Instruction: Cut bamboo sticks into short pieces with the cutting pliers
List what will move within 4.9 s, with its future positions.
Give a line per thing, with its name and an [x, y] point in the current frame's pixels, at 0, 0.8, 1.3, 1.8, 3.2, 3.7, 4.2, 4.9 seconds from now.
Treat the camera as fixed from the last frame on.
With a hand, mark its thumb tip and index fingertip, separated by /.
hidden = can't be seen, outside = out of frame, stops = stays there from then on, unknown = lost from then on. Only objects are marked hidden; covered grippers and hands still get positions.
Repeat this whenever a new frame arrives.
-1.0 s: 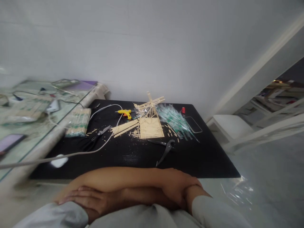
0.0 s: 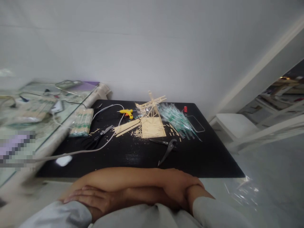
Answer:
left hand: [198, 205]/[203, 194] [190, 215]/[205, 195] [190, 216]/[206, 199] [190, 214]/[206, 198] [191, 214]/[206, 195] [191, 214]/[205, 195] [191, 214]/[205, 195] [191, 211]/[206, 197]

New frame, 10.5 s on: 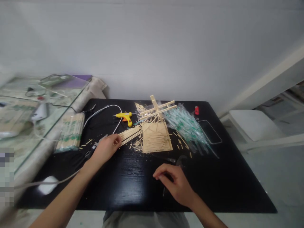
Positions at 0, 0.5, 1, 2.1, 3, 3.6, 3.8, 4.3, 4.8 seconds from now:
black cutting pliers: [173, 162] [173, 162] [173, 162] [173, 162] [173, 167] [134, 123] [97, 102] [97, 102] [127, 109]
long bamboo stick: hidden hidden hidden [155, 173] [194, 138] [193, 145] [145, 160] [126, 154] [149, 122]
left hand: [120, 143]/[120, 144] [120, 144]/[120, 145] [121, 143]/[120, 145] [148, 171]/[148, 174] [166, 182]/[165, 161] [138, 136]/[145, 134] [96, 104]/[121, 107] [93, 102]/[120, 105] [131, 117]/[129, 115]
right hand: [158, 175]/[155, 179] [165, 158]/[164, 161] [175, 160]/[173, 161] [155, 175]/[148, 165] [195, 143]/[189, 136] [176, 145]/[170, 149] [139, 165]/[132, 148] [119, 162]/[114, 136] [152, 126]/[145, 119]

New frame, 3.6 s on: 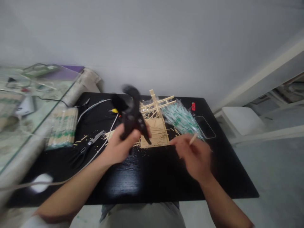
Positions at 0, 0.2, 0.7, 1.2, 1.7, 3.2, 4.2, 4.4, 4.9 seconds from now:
black cutting pliers: [133, 118] [94, 95] [94, 96] [126, 105] [143, 116] [146, 118] [147, 118] [148, 119] [148, 122]
long bamboo stick: [192, 140] [146, 155] [126, 150] [149, 117] [158, 113] [158, 117] [154, 118] [155, 119] [158, 120]
left hand: [138, 132]/[145, 130] [93, 98]/[120, 101] [89, 95]/[118, 100] [130, 112]/[128, 110] [140, 123]/[137, 116] [143, 125]/[137, 124] [137, 126]/[135, 126] stops
right hand: [176, 141]/[169, 144] [139, 161]/[131, 144] [118, 159]/[112, 132] [152, 122]/[145, 115] [156, 116]/[155, 114] [158, 115]/[156, 119] [155, 117]/[156, 116] [156, 116]/[157, 119] [155, 117]/[158, 126]

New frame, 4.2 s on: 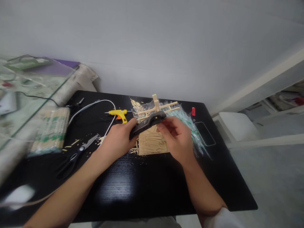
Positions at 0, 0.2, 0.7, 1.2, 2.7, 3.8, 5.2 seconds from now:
black cutting pliers: [147, 124] [148, 124] [148, 127] [147, 126] [145, 125] [145, 127] [125, 153]
long bamboo stick: [157, 127] [158, 128] [162, 129] [160, 128] [156, 129] [155, 132] [146, 161]
left hand: [136, 132]/[134, 133] [136, 133]/[135, 132] [136, 135]/[137, 133] [136, 134]/[135, 134] [135, 133]/[133, 133] [131, 135]/[133, 133] [132, 159]/[129, 169]
right hand: [158, 125]/[158, 124] [159, 124]/[160, 128] [159, 126]/[161, 136] [159, 126]/[161, 134] [155, 126]/[157, 130] [155, 128]/[156, 136] [166, 150]/[170, 151]

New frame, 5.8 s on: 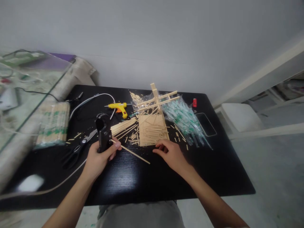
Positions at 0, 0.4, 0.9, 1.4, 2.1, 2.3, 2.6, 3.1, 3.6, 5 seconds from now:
black cutting pliers: [104, 135] [102, 136] [107, 135] [112, 135] [114, 135] [113, 134] [112, 133] [135, 128] [147, 139] [150, 145]
long bamboo stick: [130, 151] [126, 158] [126, 162] [127, 166] [130, 163] [130, 162] [131, 157] [143, 154] [148, 163] [149, 158]
short bamboo piece: hidden hidden hidden hidden hidden hidden hidden [148, 156] [149, 170] [148, 157]
left hand: [120, 142]/[118, 144] [116, 144]/[115, 149] [120, 144]/[119, 150] [123, 144]/[121, 150] [125, 144]/[123, 150] [125, 143]/[123, 148] [125, 140]/[124, 145] [142, 138]/[138, 141] [152, 152]/[145, 152] [154, 159]/[149, 156]
right hand: [153, 150]/[156, 150] [152, 142]/[148, 144] [155, 142]/[153, 144] [161, 141]/[158, 144] [162, 140]/[158, 143] [163, 142]/[157, 142] [162, 148]/[154, 148] [147, 163]/[146, 164] [147, 170]/[146, 170] [146, 159]/[145, 159]

